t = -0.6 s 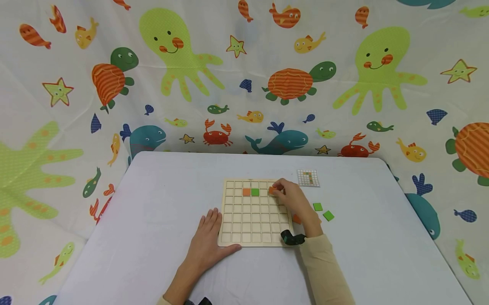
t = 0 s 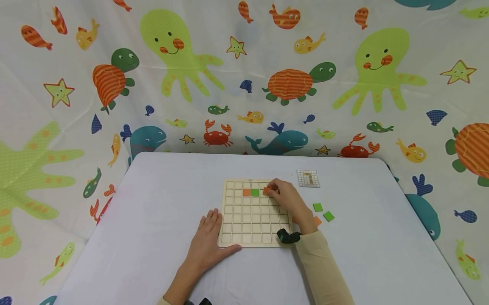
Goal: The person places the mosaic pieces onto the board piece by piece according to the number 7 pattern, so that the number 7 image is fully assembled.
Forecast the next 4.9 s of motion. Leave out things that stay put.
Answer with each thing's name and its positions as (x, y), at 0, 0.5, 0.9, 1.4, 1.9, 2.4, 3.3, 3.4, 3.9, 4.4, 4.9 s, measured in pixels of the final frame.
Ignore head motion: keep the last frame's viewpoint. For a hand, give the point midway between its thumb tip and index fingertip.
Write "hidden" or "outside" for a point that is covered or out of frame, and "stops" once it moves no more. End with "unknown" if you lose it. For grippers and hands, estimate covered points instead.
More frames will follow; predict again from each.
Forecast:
right hand: (263, 190) (261, 191) (260, 193) (259, 192) (259, 192) (259, 192) (261, 191) (262, 192) (264, 193) (267, 194) (271, 196)

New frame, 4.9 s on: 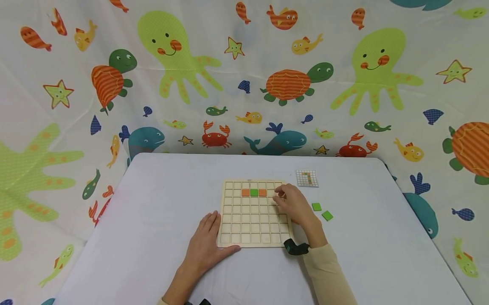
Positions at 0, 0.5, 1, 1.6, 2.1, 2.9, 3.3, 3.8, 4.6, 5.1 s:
right hand: (270, 196) (276, 197) (286, 197) (299, 197) (305, 198) (312, 204) stops

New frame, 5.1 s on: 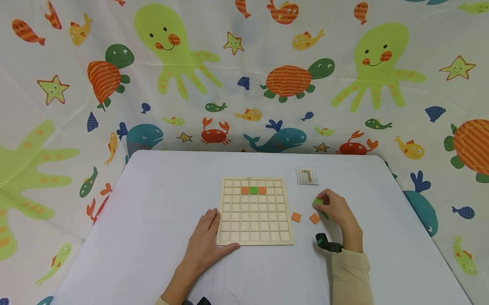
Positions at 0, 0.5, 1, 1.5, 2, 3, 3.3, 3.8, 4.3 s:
green square mosaic tile: (318, 202) (317, 198) (311, 195) (304, 193) (296, 193) (277, 194) (272, 195) (267, 197) (264, 197)
right hand: (313, 204) (312, 201) (307, 197) (300, 195) (293, 194) (274, 195) (270, 195) (263, 198) (260, 198)

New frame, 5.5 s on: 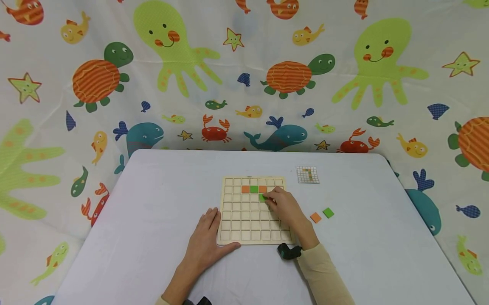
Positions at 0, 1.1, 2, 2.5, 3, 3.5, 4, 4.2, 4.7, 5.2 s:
right hand: (260, 200) (266, 198) (279, 196) (284, 200) (288, 203) (291, 208) (292, 214) stops

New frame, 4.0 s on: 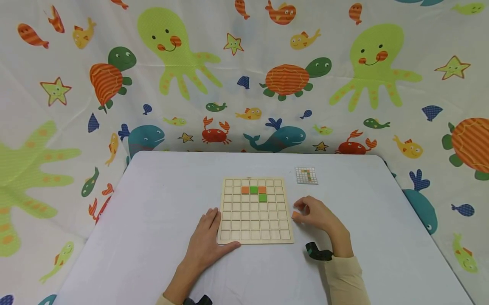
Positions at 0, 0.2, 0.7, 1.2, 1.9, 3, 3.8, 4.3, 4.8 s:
orange square mosaic tile: (296, 215) (296, 214) (297, 212) (297, 212) (298, 210) (294, 205) (285, 202) (278, 202) (271, 203)
right hand: (291, 214) (292, 214) (293, 214) (294, 214) (294, 211) (289, 206) (280, 202) (274, 202) (267, 203)

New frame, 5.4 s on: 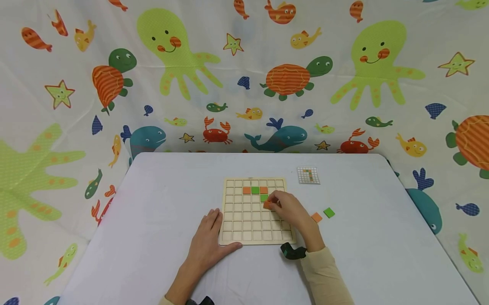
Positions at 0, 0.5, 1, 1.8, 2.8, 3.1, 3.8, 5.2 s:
right hand: (263, 205) (262, 206) (261, 207) (260, 208) (262, 204) (265, 204) (270, 205) (285, 206)

